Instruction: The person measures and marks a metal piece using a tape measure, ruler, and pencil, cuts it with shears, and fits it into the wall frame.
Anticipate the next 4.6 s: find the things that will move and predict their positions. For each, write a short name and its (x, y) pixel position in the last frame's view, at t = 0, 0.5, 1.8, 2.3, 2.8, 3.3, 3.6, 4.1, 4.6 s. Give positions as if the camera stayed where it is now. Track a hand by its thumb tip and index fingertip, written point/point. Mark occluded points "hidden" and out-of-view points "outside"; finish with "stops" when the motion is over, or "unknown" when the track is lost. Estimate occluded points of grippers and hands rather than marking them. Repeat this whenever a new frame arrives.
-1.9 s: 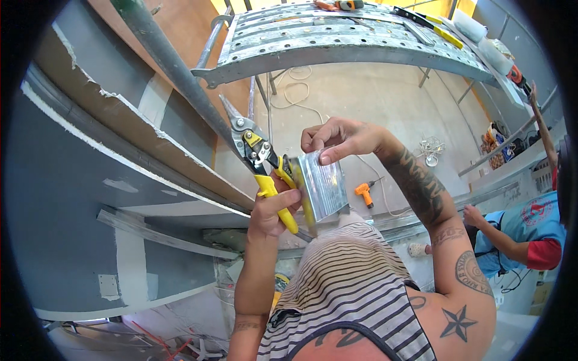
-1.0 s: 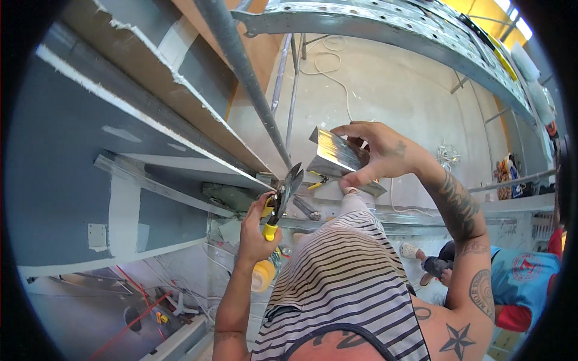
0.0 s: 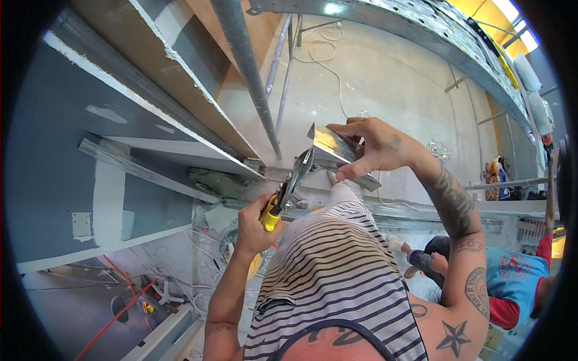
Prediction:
yellow-handled tin snips: (284, 192) (287, 187) (309, 177) (317, 172) (310, 169) (382, 1) outside outside outside
short galvanized metal channel piece: (336, 152) (333, 136) (337, 146) (342, 147) (401, 158) (364, 145) (350, 129) (275, 142) (225, 132)
left hand: (279, 218)/(274, 190) (283, 212)/(277, 190) (308, 204)/(301, 187) (315, 199)/(309, 185) (313, 191)/(312, 184) (383, 19)/outside (372, 5)/outside (284, 154)/(263, 136) (228, 147)/(221, 138)
right hand: (343, 177)/(332, 128) (340, 166)/(339, 114) (342, 163)/(345, 120) (346, 167)/(351, 125) (396, 174)/(406, 154) (361, 146)/(370, 135) (364, 123)/(360, 116) (300, 111)/(273, 134) (247, 132)/(243, 139)

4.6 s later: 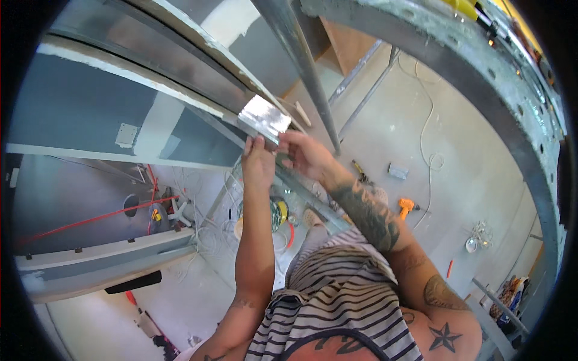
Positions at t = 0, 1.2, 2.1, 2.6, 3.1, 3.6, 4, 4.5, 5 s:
yellow-handled tin snips: (477, 14) (477, 14) (477, 14) (467, 13) (455, 23) (291, 127) (298, 114) (289, 114) (274, 118)
short galvanized metal channel piece: (264, 120) (237, 91) (238, 91) (240, 84) (235, 89) (231, 94) stops
left hand: (264, 134)/(264, 121) (290, 223)/(293, 214) (295, 168)/(294, 153) (437, 20)/(472, 5) (420, 44)/outside (300, 142)/(283, 135) (303, 127)/(283, 120) (289, 123)/(276, 120) (290, 125)/(278, 123)
right hand: (286, 129)/(281, 132) (241, 104)/(244, 113) (239, 96)/(240, 103) (248, 92)/(240, 97) (317, 126)/(311, 122) (280, 89)/(279, 57) (263, 82)/(261, 66) (255, 84)/(257, 69) (251, 90)/(254, 71)

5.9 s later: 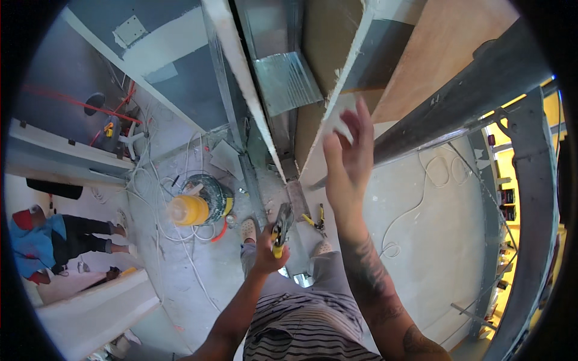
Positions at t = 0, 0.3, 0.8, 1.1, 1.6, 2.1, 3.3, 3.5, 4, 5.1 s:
yellow-handled tin snips: (281, 231) (232, 258) (201, 187) (203, 189) (196, 179) (210, 175) (261, 230) (466, 273) hidden hidden
short galvanized metal channel piece: (287, 82) (287, 82) (287, 82) (287, 82) (310, 89) (321, 91) (291, 79) stops
left hand: (283, 244)/(277, 225) (229, 272)/(227, 254) (189, 211)/(193, 201) (186, 209)/(193, 198) (181, 200)/(186, 191) (194, 197)/(200, 188) (225, 246)/(237, 238) (406, 321)/(481, 292) unknown
right hand: (319, 130)/(354, 99) (299, 139)/(310, 127) (267, 114)/(291, 115) (279, 107)/(293, 106) (321, 95)/(312, 98) (322, 102)/(308, 107) (280, 304)/(274, 300) (264, 310)/(260, 306) (292, 315)/(293, 311) outside/(252, 360)

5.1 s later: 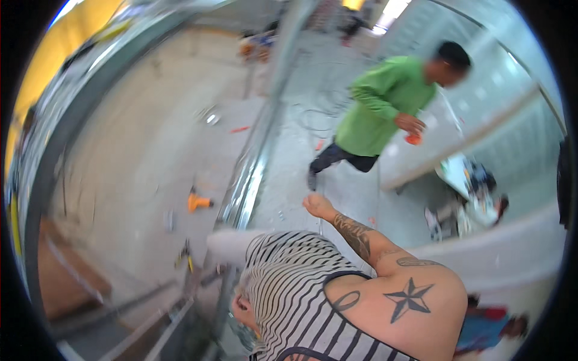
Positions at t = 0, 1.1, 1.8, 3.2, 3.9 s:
left hand: (240, 298)/(237, 292) (152, 330)/(141, 339) (285, 191)/(275, 197) outside (321, 212)/(313, 214)
right hand: (303, 199)/(306, 200) (341, 161)/(341, 158) (233, 28)/(220, 29) (225, 224)/(224, 222) (301, 165)/(299, 170)

